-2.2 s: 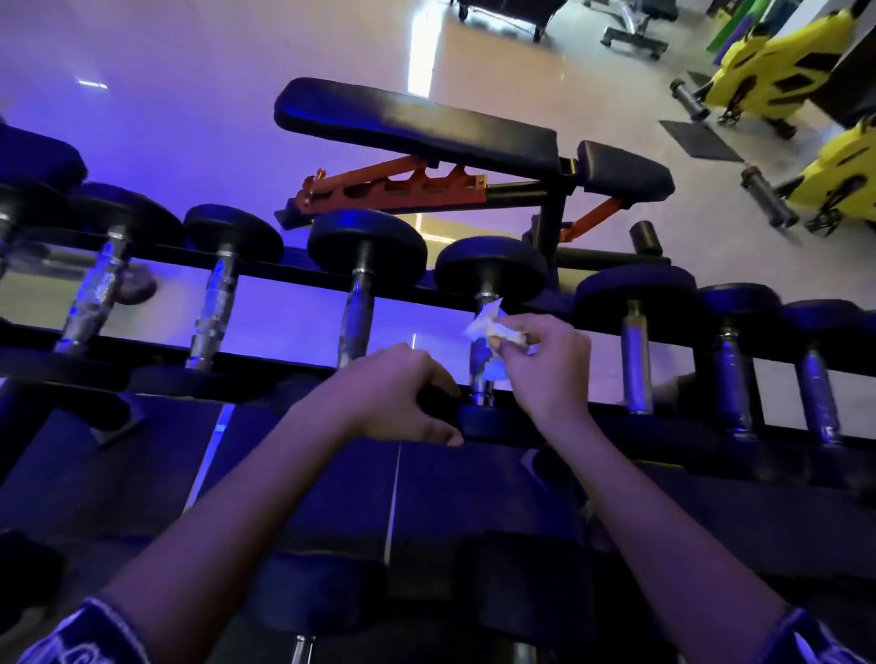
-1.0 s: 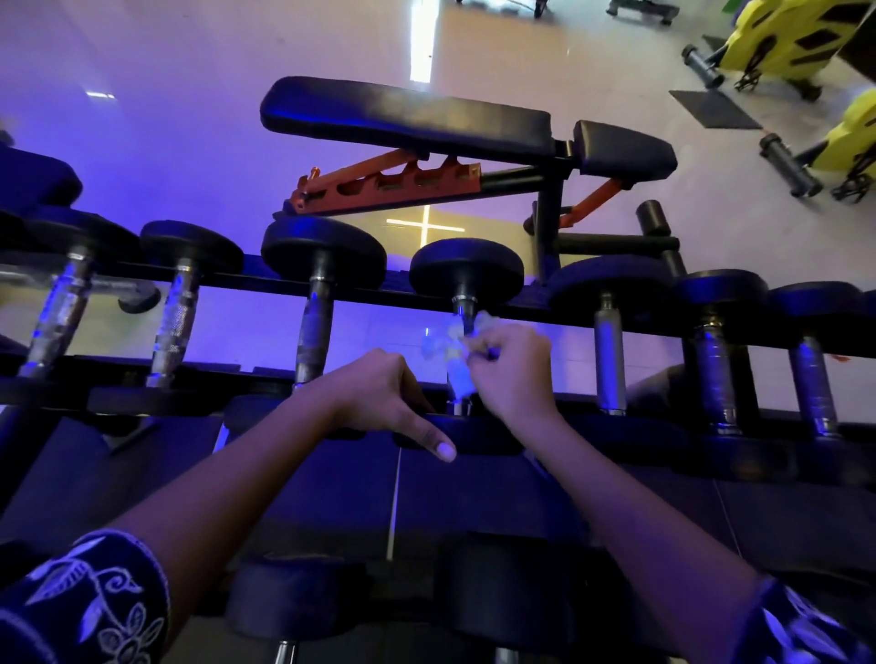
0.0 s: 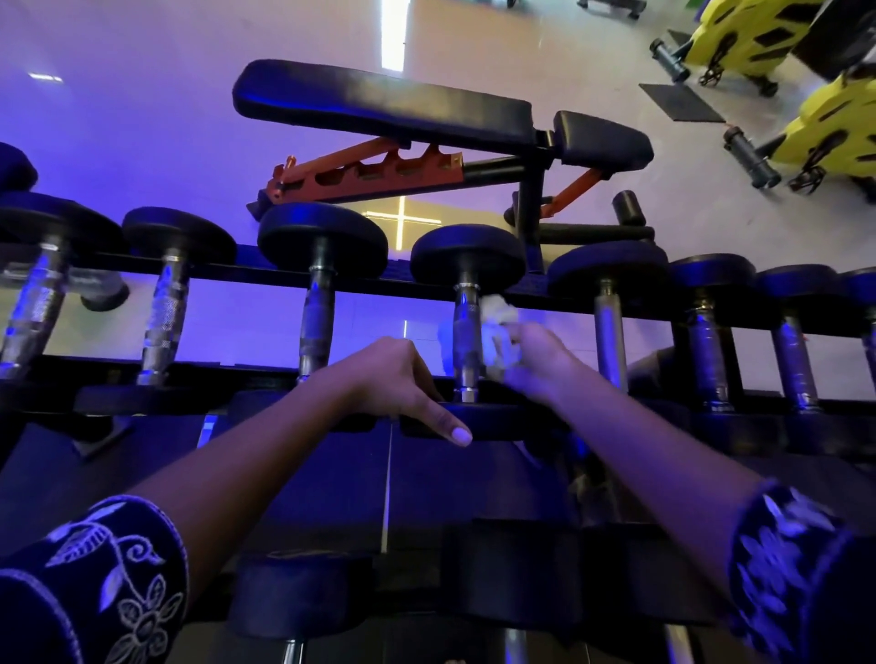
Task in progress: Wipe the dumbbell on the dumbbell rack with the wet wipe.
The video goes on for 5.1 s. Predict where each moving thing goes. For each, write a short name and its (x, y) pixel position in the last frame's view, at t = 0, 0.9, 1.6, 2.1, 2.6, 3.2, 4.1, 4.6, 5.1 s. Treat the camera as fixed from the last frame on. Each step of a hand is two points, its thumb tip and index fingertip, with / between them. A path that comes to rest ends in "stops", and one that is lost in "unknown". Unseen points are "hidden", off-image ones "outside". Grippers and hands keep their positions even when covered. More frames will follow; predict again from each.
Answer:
white wet wipe: (490, 334) (472, 293) (454, 346) (470, 325) (484, 307) (474, 355) (447, 351) (441, 336) (442, 331)
right hand: (494, 340)/(479, 329) (468, 309)/(479, 303) (474, 347)/(474, 345) (467, 337)/(484, 334) (481, 330)/(473, 310) (495, 380)/(484, 353) (470, 358)/(471, 356) (472, 329)/(472, 326) (471, 324)/(473, 320)

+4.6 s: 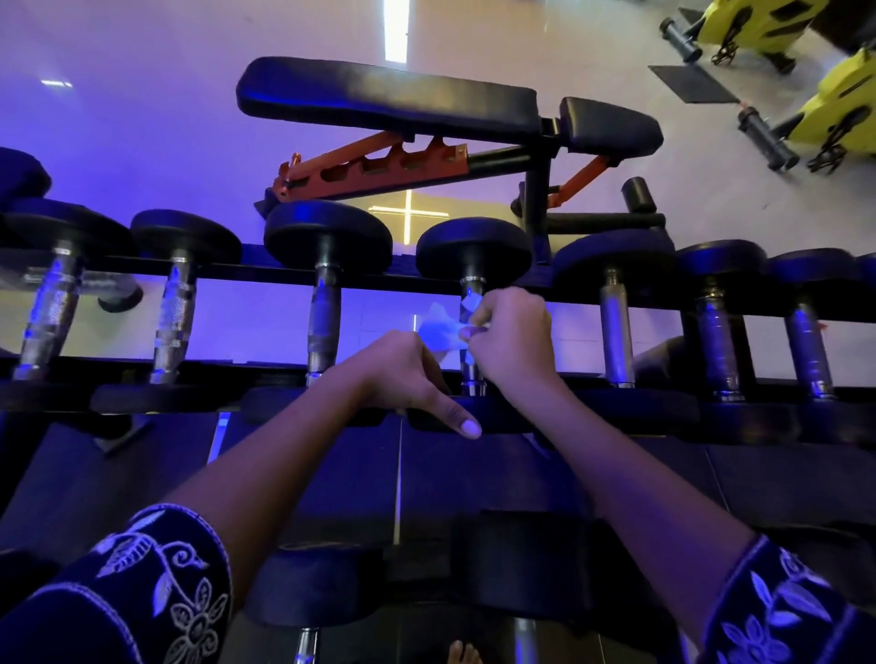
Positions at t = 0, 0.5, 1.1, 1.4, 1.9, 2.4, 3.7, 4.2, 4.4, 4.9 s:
white wet wipe: (445, 330) (446, 325) (493, 317) (490, 340) (620, 321) (610, 364) (606, 354) (602, 337) (606, 299) (636, 311)
left hand: (481, 431)/(449, 415) (483, 429)/(449, 414) (483, 431)/(444, 417) (482, 436)/(444, 417) (651, 426)/(626, 384) (626, 438)/(605, 403) (632, 435)/(619, 390) stops
right hand: (476, 322)/(476, 319) (475, 317)/(476, 313) (491, 340)/(471, 332) (507, 356)/(496, 338) (633, 321)/(646, 311) (620, 370)/(624, 352) (626, 352)/(636, 348) (622, 324)/(629, 322) (624, 295)/(630, 296) (630, 342)/(631, 334)

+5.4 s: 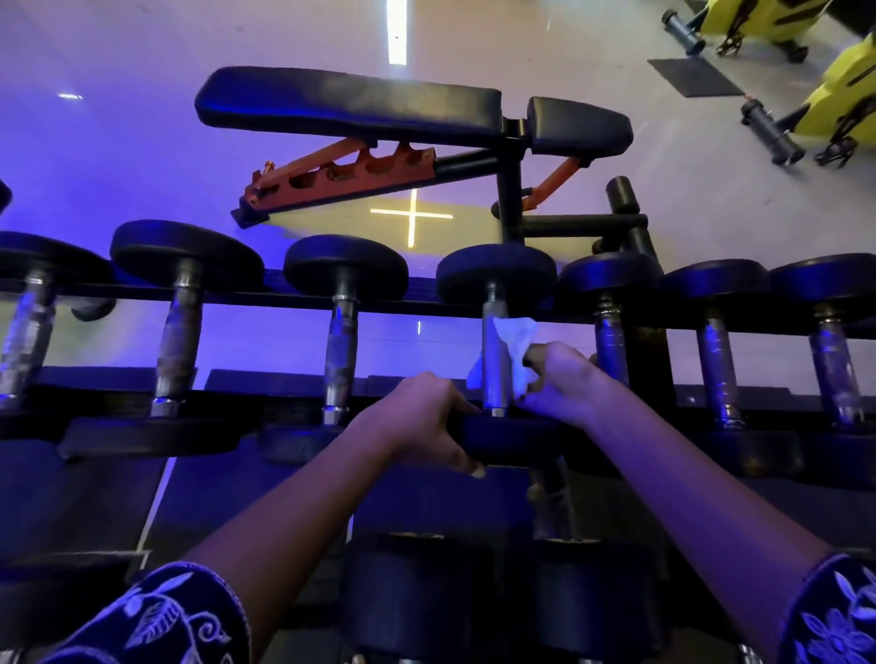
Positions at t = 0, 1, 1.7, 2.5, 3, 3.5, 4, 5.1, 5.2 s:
white wet wipe: (509, 350) (491, 365) (517, 319) (513, 337) (502, 321) (473, 342) (477, 329) stops
left hand: (486, 466)/(491, 417) (486, 470)/(483, 425) (487, 468)/(490, 419) (532, 456)/(543, 399) (469, 463)/(491, 410) (472, 475)/(488, 425) stops
right hand: (500, 355)/(492, 365) (499, 370)/(502, 351) (509, 337)/(502, 332) (492, 332)/(476, 348) (471, 333)/(477, 351) (490, 326)/(494, 321) (496, 327)/(502, 324) (491, 320)/(504, 327) (487, 324)/(497, 324)

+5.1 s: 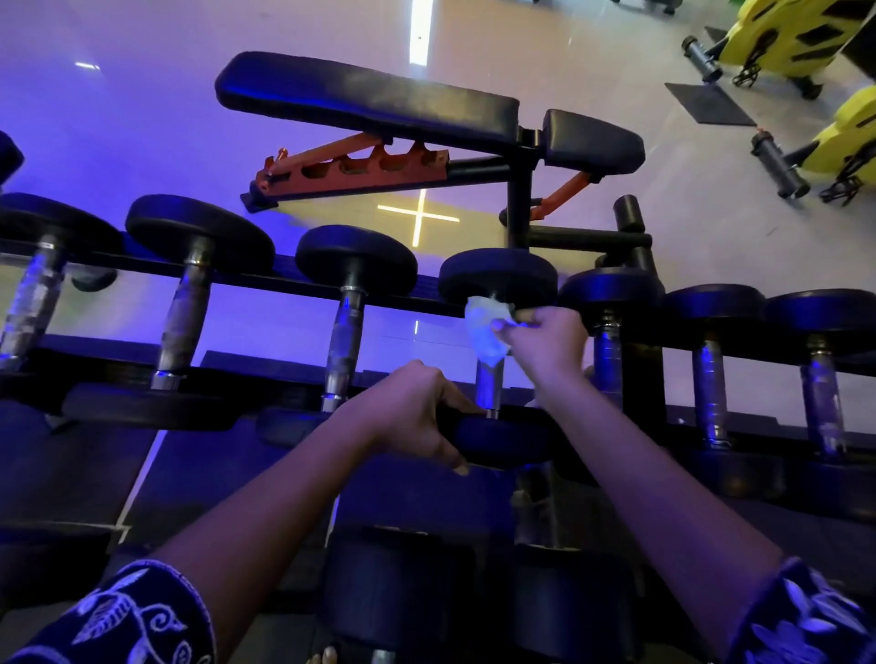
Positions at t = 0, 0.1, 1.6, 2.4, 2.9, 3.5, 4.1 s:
white wet wipe: (487, 329) (485, 327) (522, 373) (710, 416) (641, 362) (618, 327) (621, 336)
left hand: (465, 471)/(487, 422) (465, 470)/(487, 425) (467, 468)/(477, 415) (665, 536)/(639, 469) (621, 489)/(581, 422) (606, 479)/(568, 421) (611, 483)/(569, 418)
right hand: (494, 323)/(507, 331) (490, 327)/(500, 327) (536, 366)/(523, 363) (736, 417)/(691, 409) (659, 376)/(660, 348) (619, 340)/(621, 330) (627, 339)/(632, 335)

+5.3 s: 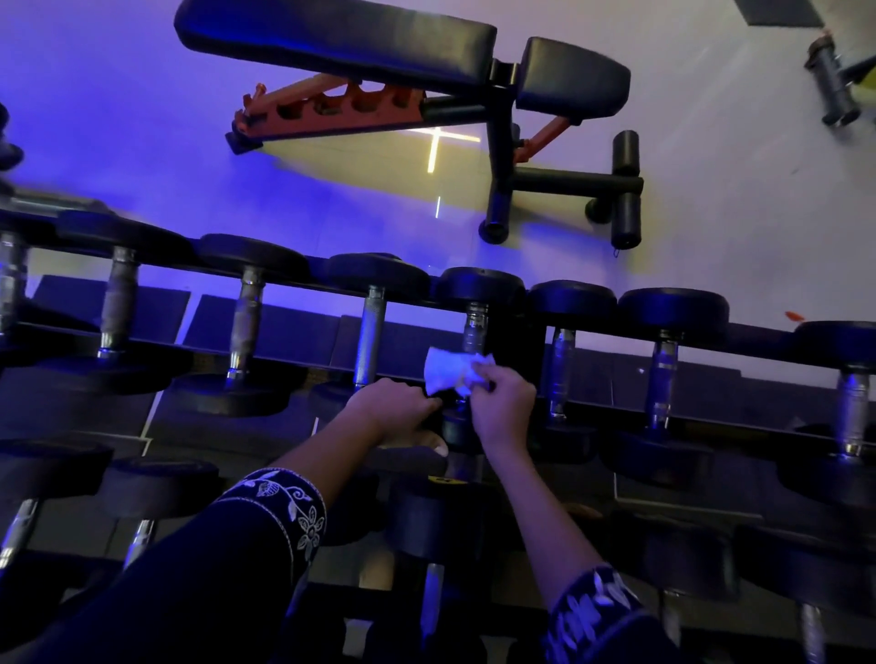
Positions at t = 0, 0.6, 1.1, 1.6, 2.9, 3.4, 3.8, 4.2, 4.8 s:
white wet wipe: (454, 371) (469, 321) (476, 324) (470, 343) (467, 361) (465, 371) (481, 353) (480, 364) (468, 386)
left hand: (443, 445)/(434, 392) (445, 447)/(436, 390) (448, 447)/(438, 390) (447, 455)/(436, 409) (461, 451)/(434, 409) (457, 447)/(426, 416) stops
right hand: (477, 385)/(474, 366) (485, 335)/(486, 333) (497, 337)/(495, 330) (471, 338)/(464, 348) (484, 372)/(487, 363) (484, 377)/(485, 371) (484, 368)/(471, 371) (481, 383)/(470, 374) (485, 395)/(490, 383)

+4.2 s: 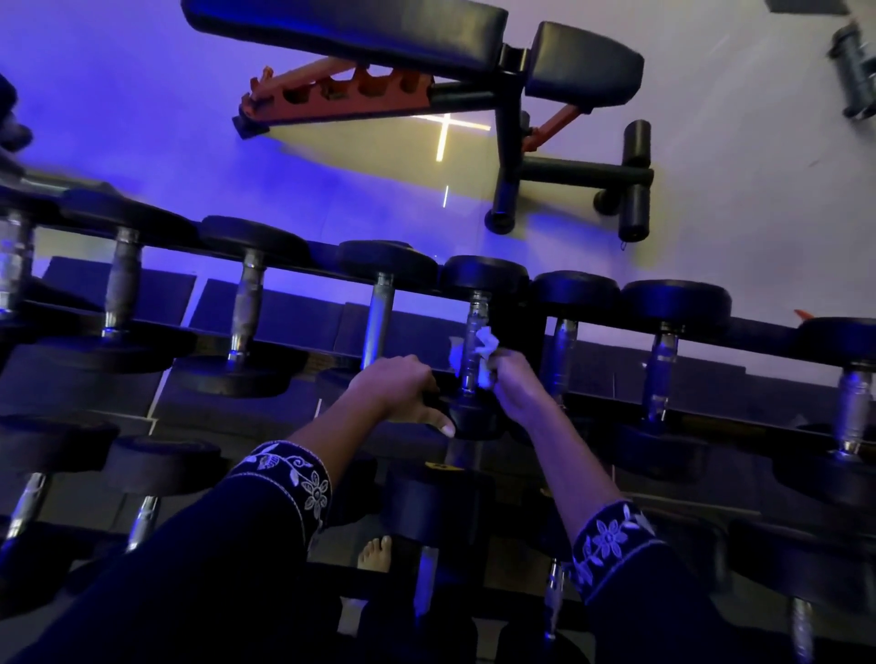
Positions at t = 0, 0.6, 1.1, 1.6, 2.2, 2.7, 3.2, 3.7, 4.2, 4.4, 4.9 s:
white wet wipe: (478, 352) (466, 374) (574, 400) (594, 407) (553, 374) (554, 376) (555, 373) (566, 367) (567, 348) (562, 351) (569, 350)
left hand: (451, 434)/(426, 396) (452, 434)/(423, 402) (527, 476)/(514, 410) (556, 464)/(538, 402) (555, 462)/(527, 396) (555, 456)/(531, 389) stops
right hand: (479, 371)/(467, 361) (483, 383)/(488, 371) (587, 409)/(587, 396) (614, 409)/(610, 395) (558, 387)/(564, 367) (571, 391)/(564, 390) (574, 389)/(565, 384) (582, 360)/(571, 366) (583, 331)/(562, 335) (574, 355)/(565, 350) (554, 366)/(559, 357)

